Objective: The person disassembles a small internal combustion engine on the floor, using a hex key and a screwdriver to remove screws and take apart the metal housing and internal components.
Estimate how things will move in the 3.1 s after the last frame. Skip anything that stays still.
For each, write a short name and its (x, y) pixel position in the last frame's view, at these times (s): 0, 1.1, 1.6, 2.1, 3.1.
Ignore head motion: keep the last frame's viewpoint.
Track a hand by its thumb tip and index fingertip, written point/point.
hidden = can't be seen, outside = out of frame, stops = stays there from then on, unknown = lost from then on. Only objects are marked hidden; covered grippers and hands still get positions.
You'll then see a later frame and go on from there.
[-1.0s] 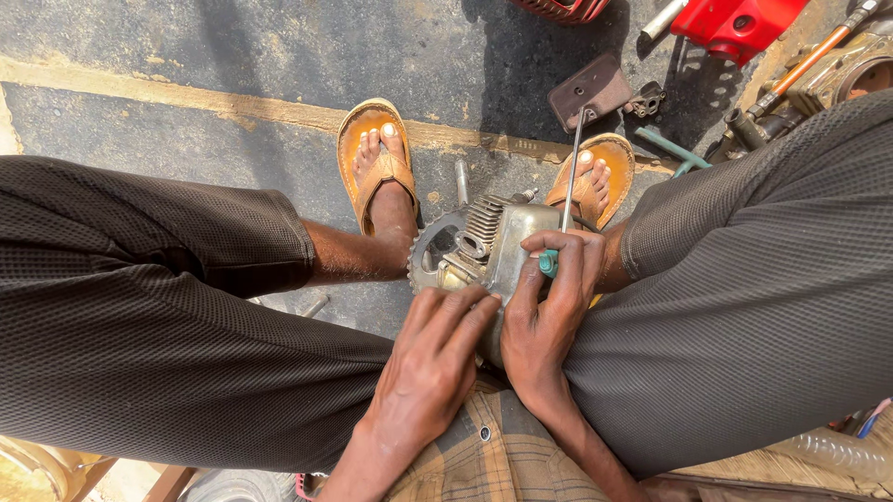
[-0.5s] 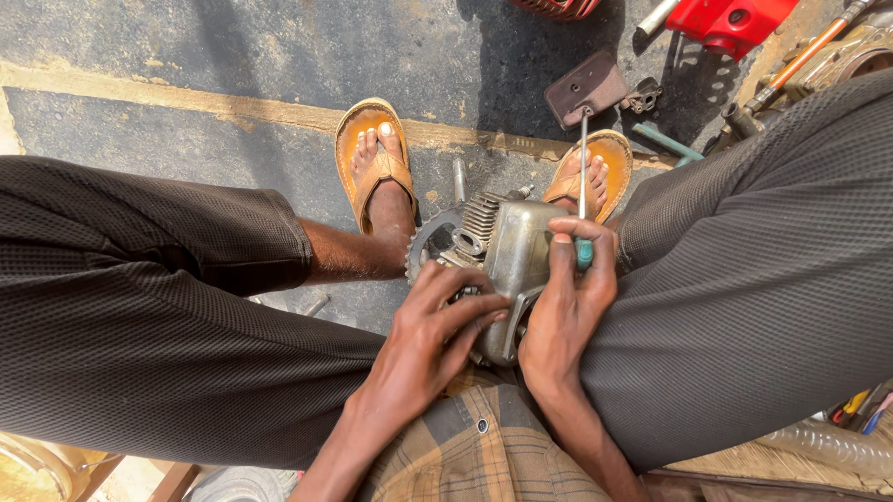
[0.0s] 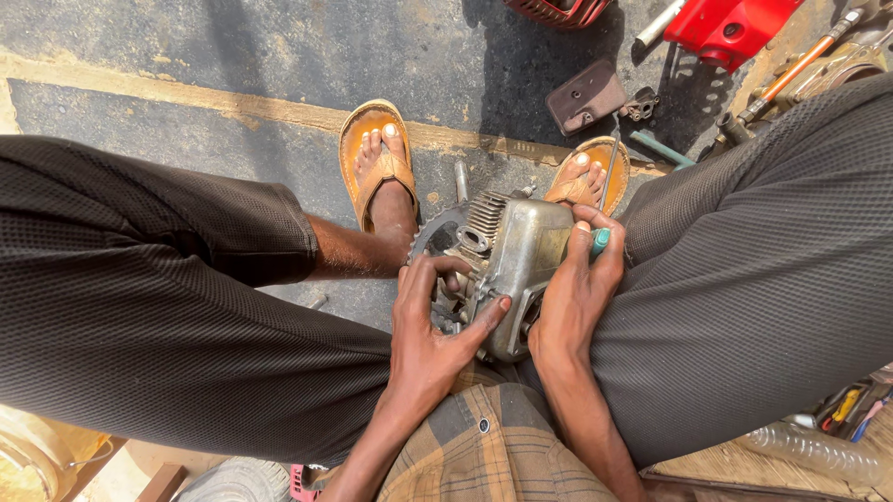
small metal engine: (502, 272) (487, 266) (477, 265) (482, 266) (485, 265)
screwdriver with teal handle: (604, 198) (562, 189) (543, 191) (550, 193) (559, 193)
left hand: (501, 303)/(465, 274) (441, 281)/(429, 268) (424, 272)/(418, 258) (440, 274)/(438, 264) (416, 334)/(416, 308)
right hand: (580, 228)/(575, 211) (563, 221)/(549, 208) (536, 229)/(530, 212) (545, 229)/(540, 206) (550, 228)/(547, 207)

